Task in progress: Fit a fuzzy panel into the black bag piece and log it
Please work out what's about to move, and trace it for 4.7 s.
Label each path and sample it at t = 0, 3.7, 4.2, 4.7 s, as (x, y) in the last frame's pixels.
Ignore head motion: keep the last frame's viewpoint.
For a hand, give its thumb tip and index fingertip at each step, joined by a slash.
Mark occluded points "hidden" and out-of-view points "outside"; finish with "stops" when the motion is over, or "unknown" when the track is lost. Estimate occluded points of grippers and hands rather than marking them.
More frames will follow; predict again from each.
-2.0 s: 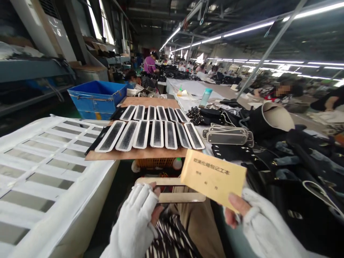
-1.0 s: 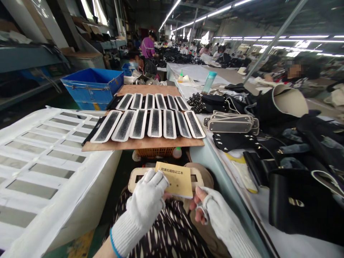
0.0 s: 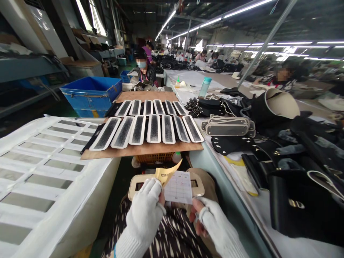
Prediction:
yellow-covered logbook: (175, 186) (163, 183) (160, 183) (159, 182)
thin black pen: hidden hidden (187, 244) (187, 208)
left hand: (159, 189)/(162, 189) (155, 207)/(161, 199) (186, 246)/(179, 243) (161, 211)/(162, 205)
right hand: (192, 195)/(191, 211) (223, 232)/(217, 228) unknown

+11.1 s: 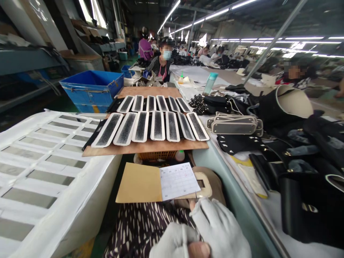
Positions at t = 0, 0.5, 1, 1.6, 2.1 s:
thin black pen: (198, 219) (223, 229) (246, 239) (258, 243) (272, 253)
right hand: (201, 217)/(192, 205) (227, 233)/(224, 217) (245, 239)/(244, 252) (264, 243)/outside (288, 257)/outside

